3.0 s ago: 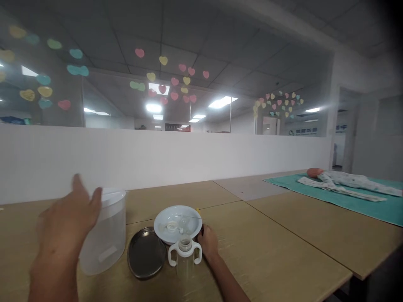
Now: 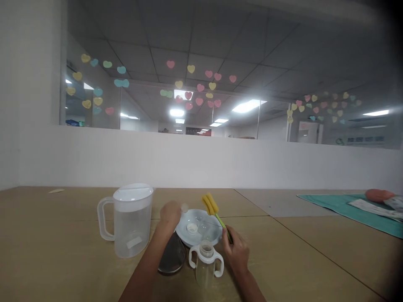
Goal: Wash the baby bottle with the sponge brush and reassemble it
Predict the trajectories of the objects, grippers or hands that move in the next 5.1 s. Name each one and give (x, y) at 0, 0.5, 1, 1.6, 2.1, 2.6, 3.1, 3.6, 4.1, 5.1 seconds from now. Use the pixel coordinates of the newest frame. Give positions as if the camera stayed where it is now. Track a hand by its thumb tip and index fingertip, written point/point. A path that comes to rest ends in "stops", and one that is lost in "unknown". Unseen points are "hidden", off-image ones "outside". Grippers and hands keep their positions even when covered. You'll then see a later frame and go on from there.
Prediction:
yellow sponge brush with green handle: (217, 216) (217, 216) (218, 215) (226, 216) (222, 224) (226, 226) (224, 219) (221, 217) (217, 218) (221, 218)
weighted straw with clear disc: (183, 209) (166, 236) (164, 237) (162, 240) stops
clear bottle cap: (208, 230) (208, 230) (208, 230) (208, 230) (207, 228) (206, 223) (202, 209) (205, 205) (199, 207) (170, 239)
left hand: (179, 206)/(179, 208) (166, 220)/(168, 222) (181, 217)/(179, 218) (204, 232)/(200, 216) (205, 239)/(201, 217) (207, 230)/(200, 210) (199, 213)/(196, 202) (205, 205)/(204, 198) (198, 211)/(201, 200) (170, 237)/(174, 229)
right hand: (224, 231)/(223, 227) (224, 230)/(222, 228) (227, 231)/(225, 225) (231, 225)/(233, 224) (231, 226)/(230, 226) (240, 223)/(240, 227) (237, 224)/(239, 227) (235, 222)/(235, 223) (232, 222)/(232, 222) (235, 223)/(236, 224)

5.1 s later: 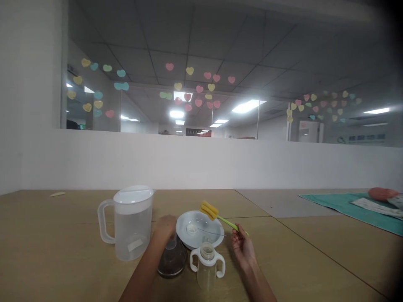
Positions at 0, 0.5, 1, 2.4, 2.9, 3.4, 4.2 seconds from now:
yellow sponge brush with green handle: (222, 219) (222, 219) (223, 218) (223, 219) (223, 232) (210, 229) (222, 231)
clear silicone nipple: (207, 237) (207, 237) (206, 237) (185, 212) (168, 249) (168, 253) (168, 253)
right hand: (236, 224)/(237, 225) (236, 224)/(237, 225) (238, 225)/(238, 224) (237, 223)/(239, 225) (235, 223)/(235, 227) (219, 226)/(218, 227) (241, 222)/(236, 229)

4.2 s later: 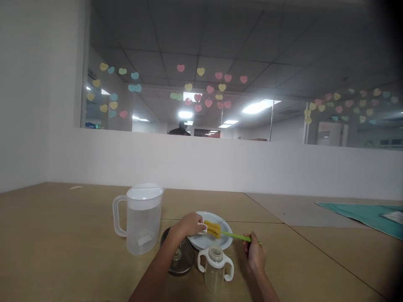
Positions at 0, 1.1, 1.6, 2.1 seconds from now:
yellow sponge brush with green handle: (230, 235) (229, 225) stops
white screw collar ring: (203, 228) (200, 215) (189, 234) (176, 254)
left hand: (205, 227)/(202, 228) (201, 225)/(208, 207) unknown

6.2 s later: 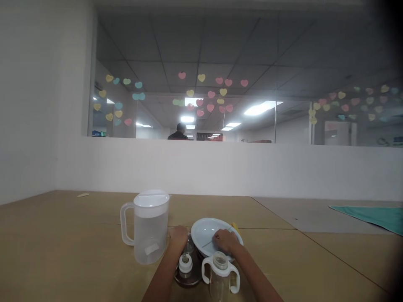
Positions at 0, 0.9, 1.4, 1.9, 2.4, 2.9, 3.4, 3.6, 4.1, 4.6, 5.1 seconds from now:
weighted straw with clear disc: hidden (217, 217) (217, 228) (223, 228) (226, 224) (225, 225) (226, 225) (222, 225) (229, 228) (234, 232) (233, 233)
thin wire straw brush: (208, 243) (232, 230) (232, 228) (232, 226) (233, 227) (232, 227) (241, 228) (245, 229) (245, 240) (249, 241) (243, 237)
left hand: (185, 239)/(185, 237) (219, 222)/(220, 223) (217, 226)/(218, 226) (223, 223)/(223, 226) (225, 226)/(223, 230) (224, 226)/(223, 230) (225, 222)/(225, 225) (221, 225)/(222, 226) (230, 228)/(231, 231) (233, 230)/(239, 234) (234, 234)/(237, 240)
right hand: (217, 238)/(214, 239) (242, 227)/(243, 226) (245, 228)/(246, 228) (245, 227)/(244, 226) (246, 228)/(245, 227) (240, 227)/(240, 226) (240, 224)/(233, 225) (260, 227)/(246, 231) (261, 235)/(249, 247) (251, 232)/(245, 246) (247, 232)/(240, 245)

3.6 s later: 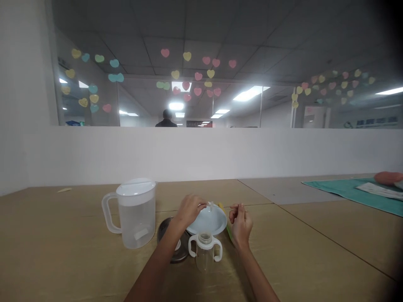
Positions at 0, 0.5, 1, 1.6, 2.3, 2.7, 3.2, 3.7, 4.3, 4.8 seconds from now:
weighted straw with clear disc: (208, 206) (215, 207) (219, 210) (219, 211) (214, 212) (202, 213) (207, 220) (202, 193) (195, 208) (204, 220)
thin wire straw brush: (229, 206) (229, 216) (232, 216) (228, 214) (231, 224) (220, 213) (220, 215) (216, 219) (213, 217) (212, 218)
left hand: (208, 205)/(209, 206) (215, 207)/(217, 210) (218, 208)/(224, 211) (220, 211)/(223, 216) (210, 209)/(210, 211) (197, 211)/(198, 214) (202, 222)/(204, 222) (199, 193)/(202, 195) (196, 213)/(202, 217) (203, 226)/(203, 223)
right hand: (242, 203)/(230, 208) (243, 210)/(232, 222) (235, 208)/(229, 221) (231, 209)/(225, 221) (254, 216)/(246, 222) (245, 213)/(237, 221) (240, 213)/(231, 219) (230, 212)/(225, 219) (229, 213)/(224, 220) (225, 214)/(225, 223)

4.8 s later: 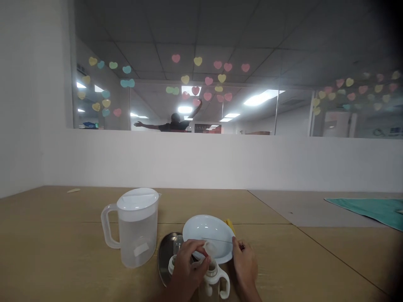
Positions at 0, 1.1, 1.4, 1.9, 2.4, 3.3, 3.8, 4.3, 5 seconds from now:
weighted straw with clear disc: (210, 249) (206, 259) (206, 259) (206, 259) (206, 259) (206, 259) (206, 259) (207, 254) hidden
clear silicone nipple: hidden (179, 240) (187, 232) (203, 217) (199, 217) (201, 216) (205, 214) (210, 214) (209, 242)
white screw collar ring: (173, 264) (181, 242) (204, 213) (207, 214) (206, 217) (207, 217) (217, 215) (222, 221) (211, 250)
thin wire straw brush: (219, 241) (207, 235) stops
left hand: (208, 254)/(208, 248) (182, 234)/(183, 234) (202, 213)/(206, 214) (201, 225)/(208, 222) (205, 222)/(204, 211) (200, 222)/(205, 220) (206, 292)/(206, 295) (212, 268)/(210, 253) unknown
right hand: (234, 236)/(233, 247) (216, 197)/(217, 203) (200, 192)/(196, 205) (201, 195)/(202, 208) (204, 196)/(202, 204) (206, 198)/(201, 204) (206, 213)/(202, 204) (212, 211)/(206, 208) (212, 241)/(207, 242)

